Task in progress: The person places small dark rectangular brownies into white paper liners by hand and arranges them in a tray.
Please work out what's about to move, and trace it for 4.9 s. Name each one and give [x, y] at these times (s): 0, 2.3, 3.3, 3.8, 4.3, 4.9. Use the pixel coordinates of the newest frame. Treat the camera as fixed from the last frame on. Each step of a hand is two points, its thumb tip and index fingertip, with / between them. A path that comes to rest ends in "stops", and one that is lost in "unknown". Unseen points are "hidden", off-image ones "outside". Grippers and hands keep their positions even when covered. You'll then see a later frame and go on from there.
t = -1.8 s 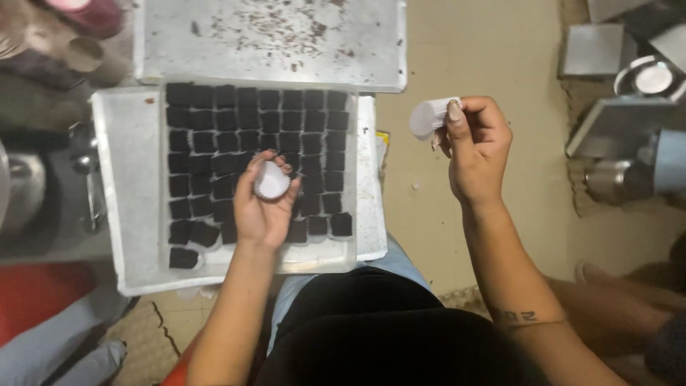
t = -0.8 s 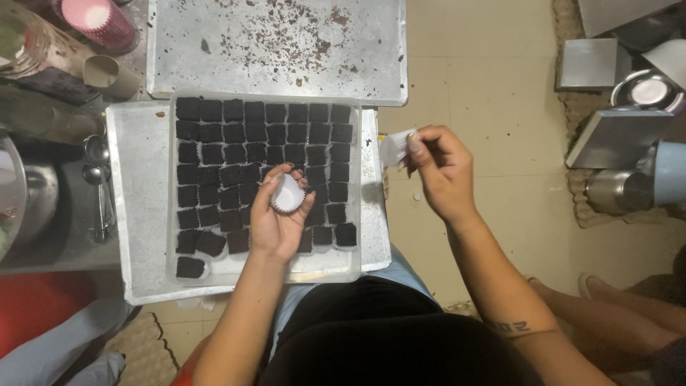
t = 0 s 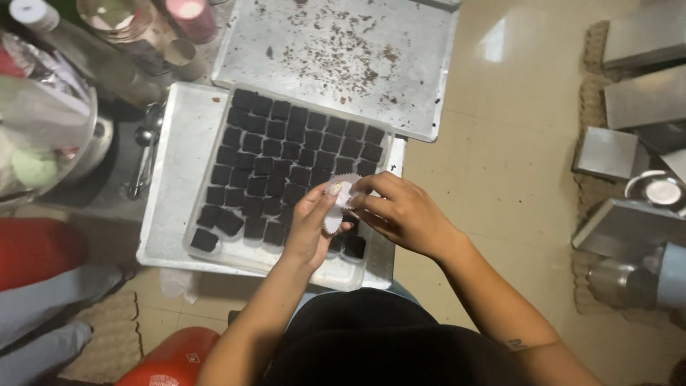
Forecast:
stack of white paper liners: [332, 220] hidden hidden [262, 215] [263, 222] [265, 227]
white paper liner: [344, 190] hidden [318, 227] [285, 184] [286, 193] [287, 194]
dark brownie square: hidden outside outside [326, 146] [289, 189] [292, 194]
right hand: [357, 212]/[359, 207] outside outside [321, 169]/[332, 133] [288, 206]/[287, 176] [287, 208]/[281, 181]

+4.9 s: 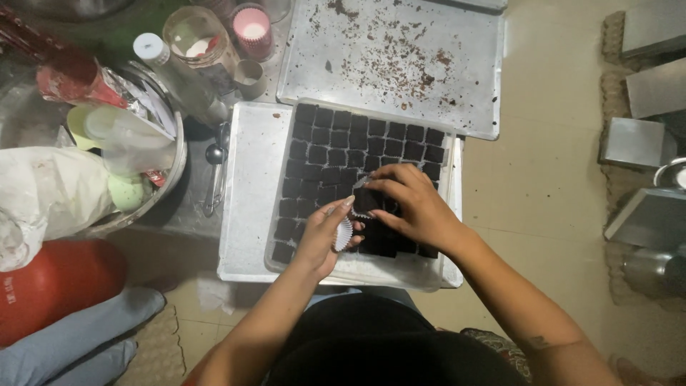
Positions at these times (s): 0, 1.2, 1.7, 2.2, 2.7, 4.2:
stack of white paper liners: [342, 234] [288, 207] [289, 216] [282, 219] [278, 220] [295, 216]
white paper liner: [363, 199] [334, 252] [323, 262] [311, 263] stops
dark brownie square: [368, 199] [336, 246] [324, 258] [313, 258] stops
left hand: [348, 202]/[354, 202] [282, 179]/[295, 170] [284, 186]/[297, 178] [279, 188]/[291, 180] [274, 191]/[285, 180] [292, 186]/[301, 179]
right hand: [373, 214]/[367, 188] [338, 268]/[333, 232] [332, 273]/[326, 253] [328, 263]/[317, 253] [332, 236]/[334, 224] [334, 257]/[329, 230]

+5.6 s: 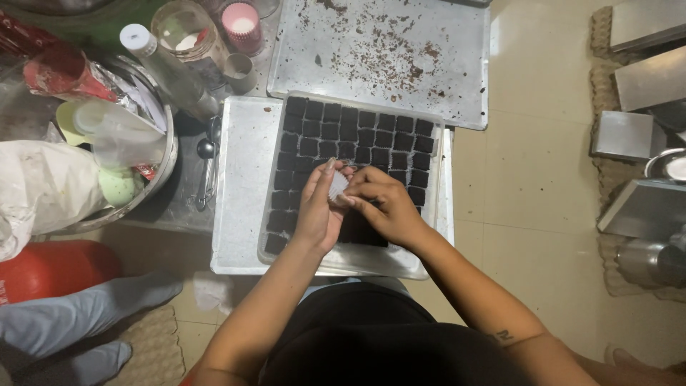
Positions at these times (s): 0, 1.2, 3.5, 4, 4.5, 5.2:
stack of white paper liners: [337, 188] [341, 194] hidden hidden [364, 179] [362, 200]
dark brownie square: hidden hidden outside outside outside [400, 161]
right hand: [346, 201]/[343, 201] [373, 178]/[372, 178] outside outside outside [392, 184]/[401, 149]

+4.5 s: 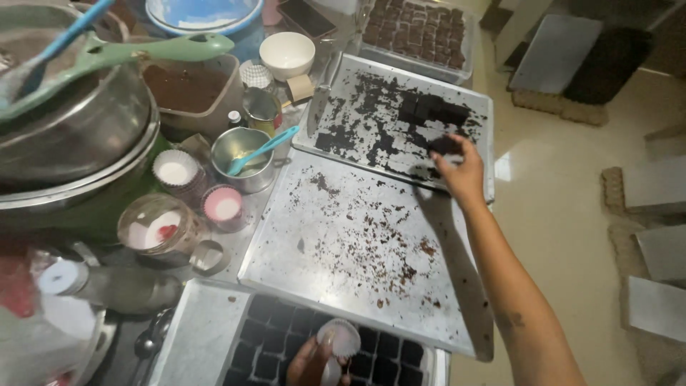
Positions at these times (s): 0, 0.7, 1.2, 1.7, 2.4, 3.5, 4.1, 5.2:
stack of white paper liners: [331, 372] outside outside outside outside outside outside outside
white paper liner: [339, 338] outside outside outside outside outside outside outside
dark brownie square: [447, 146] outside outside outside outside outside outside outside
left hand: [327, 344]/[337, 334] outside outside outside outside outside outside outside
right hand: [434, 158]/[447, 138] outside outside outside outside outside outside outside

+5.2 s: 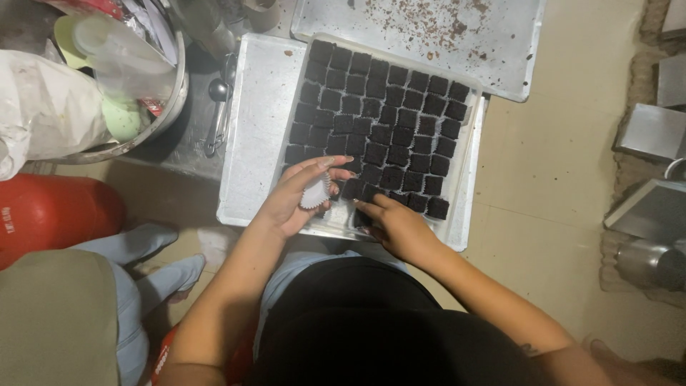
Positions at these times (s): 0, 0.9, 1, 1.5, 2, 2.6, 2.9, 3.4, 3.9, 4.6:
stack of white paper liners: [315, 191] [310, 183] [307, 176] [343, 168] [361, 163] [365, 150] [365, 152] [360, 151] [369, 156] [380, 173]
white paper liner: [359, 222] [330, 218] [328, 218] hidden hidden hidden hidden hidden hidden hidden
dark brownie square: [362, 218] [330, 215] [328, 214] hidden hidden hidden hidden hidden hidden hidden
white paper liner: hidden hidden hidden hidden hidden hidden [369, 145] [378, 142] [408, 123] [412, 143]
left hand: [326, 160]/[343, 158] [315, 152]/[332, 146] [307, 143]/[327, 138] [337, 152]/[355, 136] [359, 143]/[371, 134] [353, 126]/[368, 117] [357, 126]/[368, 117] [352, 129]/[364, 126] [365, 133]/[371, 129] [390, 143]/[394, 144]
right hand: [369, 234]/[359, 207] [345, 231]/[338, 204] [343, 229]/[337, 201] [342, 207]/[347, 182] [361, 186]/[369, 187] [374, 168]/[379, 166] [376, 168]/[381, 167] [396, 149]/[390, 152] [415, 153]/[420, 149] [434, 168]/[438, 164]

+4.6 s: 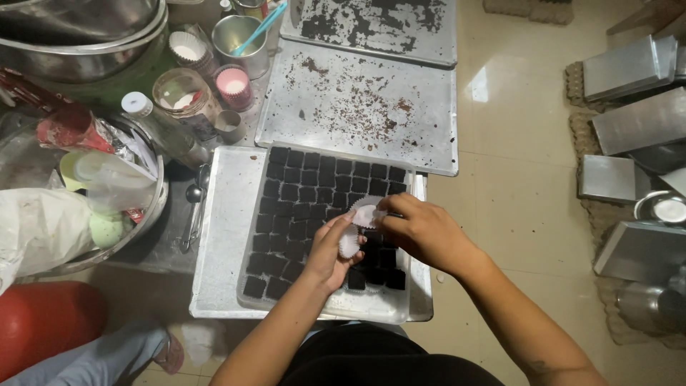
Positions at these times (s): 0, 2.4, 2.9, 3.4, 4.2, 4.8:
stack of white paper liners: [348, 242] hidden hidden [328, 236] [332, 246] [334, 248]
white paper liner: [368, 212] hidden [343, 236] [340, 201] [349, 204] [351, 209]
dark brownie square: hidden [399, 14] [433, 22] [404, 138] [358, 204] [355, 208]
right hand: [387, 231]/[388, 228] [398, 28]/[406, 5] [430, 29]/[439, 23] [417, 140]/[403, 129] [362, 221]/[361, 191] [358, 225]/[352, 198]

